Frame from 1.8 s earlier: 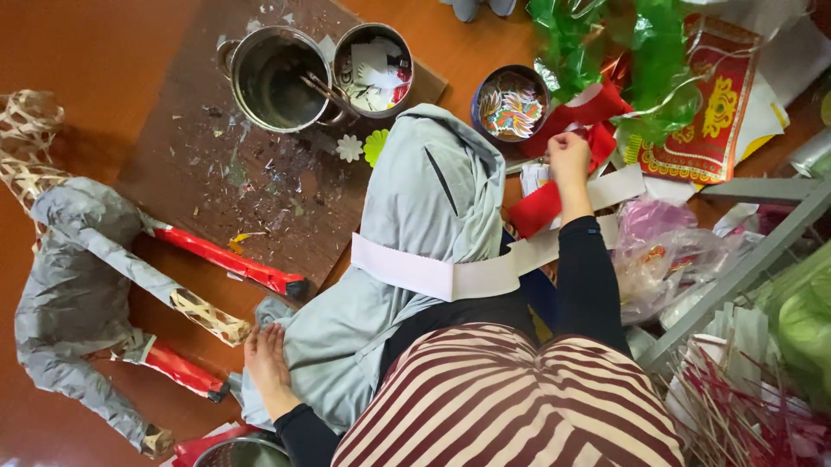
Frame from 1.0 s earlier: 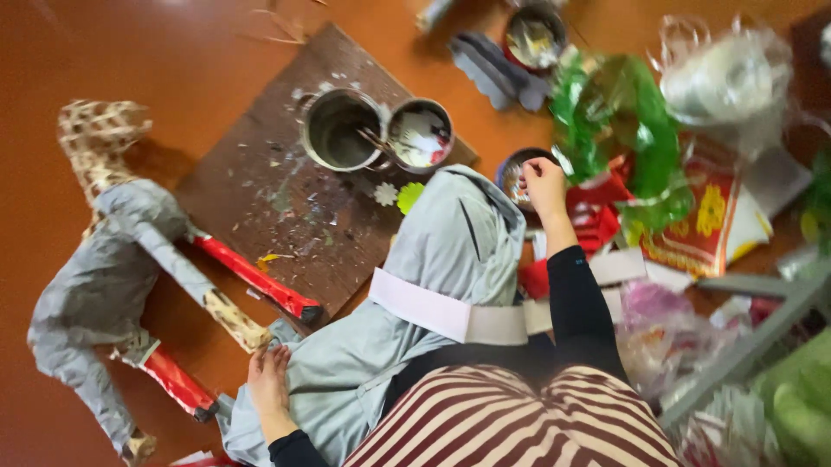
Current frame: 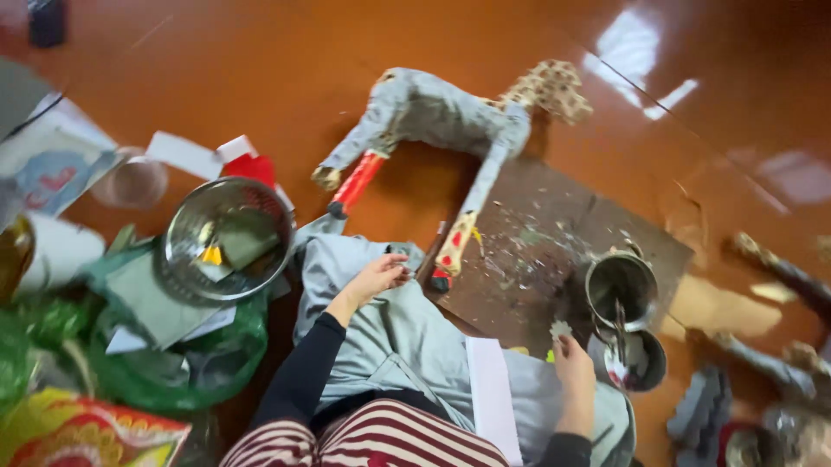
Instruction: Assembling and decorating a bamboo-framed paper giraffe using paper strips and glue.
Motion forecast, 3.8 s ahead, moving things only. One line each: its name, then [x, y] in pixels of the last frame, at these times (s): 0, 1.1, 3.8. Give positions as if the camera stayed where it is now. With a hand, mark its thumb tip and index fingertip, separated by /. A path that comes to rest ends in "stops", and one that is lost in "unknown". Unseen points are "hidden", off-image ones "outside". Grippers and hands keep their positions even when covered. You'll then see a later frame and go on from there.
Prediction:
perforated steel colander: [229, 239] [229, 239] [253, 128]
left hand: [401, 268]/[408, 260] [326, 287]/[323, 298] [299, 170]/[300, 167]
right hand: [555, 341]/[562, 335] [588, 342]/[594, 336] [622, 333]/[617, 319]

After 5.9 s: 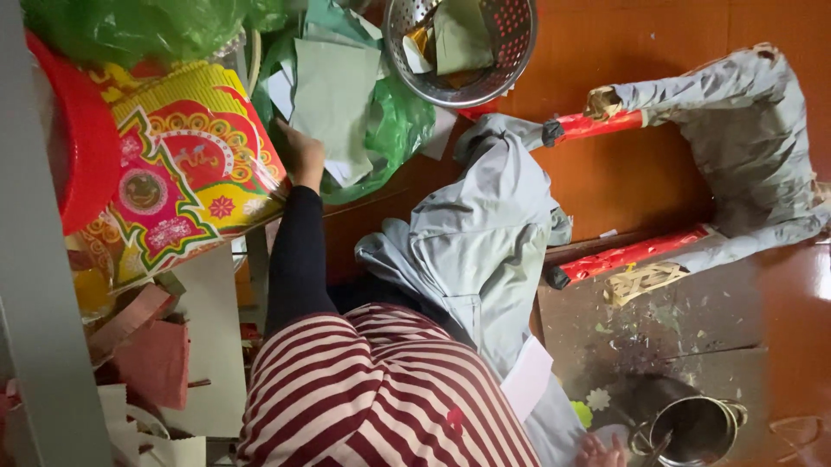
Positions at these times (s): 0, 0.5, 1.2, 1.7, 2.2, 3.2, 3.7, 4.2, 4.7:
left hand: [311, 136]/[270, 115] [438, 170]/[440, 141] [468, 226]/[471, 219] outside outside outside outside outside outside

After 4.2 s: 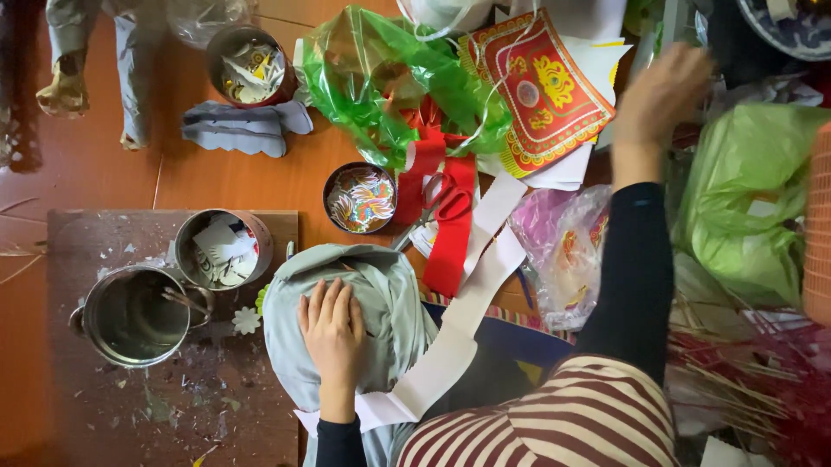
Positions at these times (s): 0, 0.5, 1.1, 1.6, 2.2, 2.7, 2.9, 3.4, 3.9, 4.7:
black paper sheet: hidden [491, 37] outside outside outside [245, 447] [247, 445] [231, 449] [230, 438] outside
left hand: [353, 300]/[347, 286] [341, 309]/[338, 298] outside outside outside outside outside outside/[250, 456] outside/[226, 456] outside
right hand: [662, 66]/[670, 54] [448, 118]/[460, 116] outside outside outside [225, 424]/[207, 421] [231, 416]/[213, 412] [231, 404]/[218, 408] [256, 445]/[184, 436] outside

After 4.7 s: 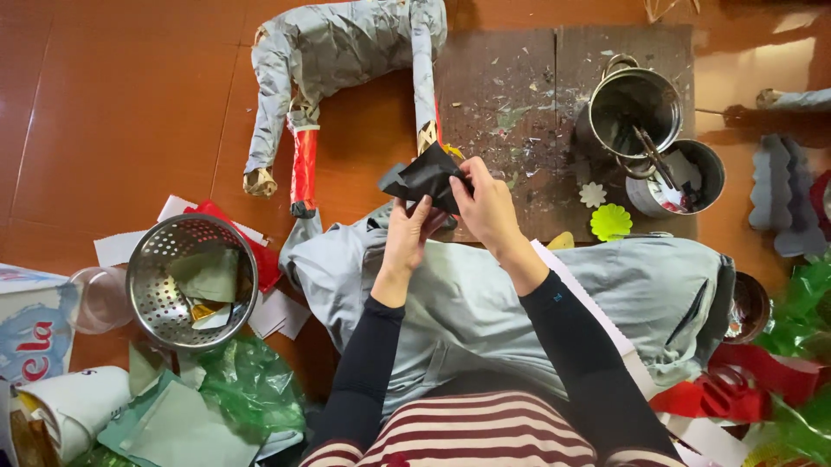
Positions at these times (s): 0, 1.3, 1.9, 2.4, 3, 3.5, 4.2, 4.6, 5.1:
black paper sheet: [428, 179] [450, 222] [458, 222] [443, 200] [425, 231] [425, 218] [433, 194] [435, 213] [440, 210]
long red paper strip with white back: [597, 315] [597, 315] [597, 315] [597, 315] [597, 315] [597, 315] [564, 262] [630, 155] [596, 180]
bamboo and paper giraffe with red legs: [351, 45] [353, 73] [365, 66] [372, 57] [365, 63] [350, 77] [352, 56] [358, 43] [370, 61]
left hand: [429, 199]/[420, 182] [443, 197]/[427, 171] [446, 201]/[436, 184] [414, 183]/[432, 177] [410, 185]/[437, 179] [402, 189]/[425, 191] [411, 169]/[434, 181] [412, 184]/[441, 200] [421, 179]/[449, 191]
right hand: [453, 178]/[462, 172] [505, 241]/[512, 204] [448, 210]/[444, 201] [437, 175]/[456, 151] [390, 179]/[404, 138] [440, 165]/[450, 130] [573, 237]/[587, 212] [625, 89]/[630, 93] [594, 121]/[596, 112]

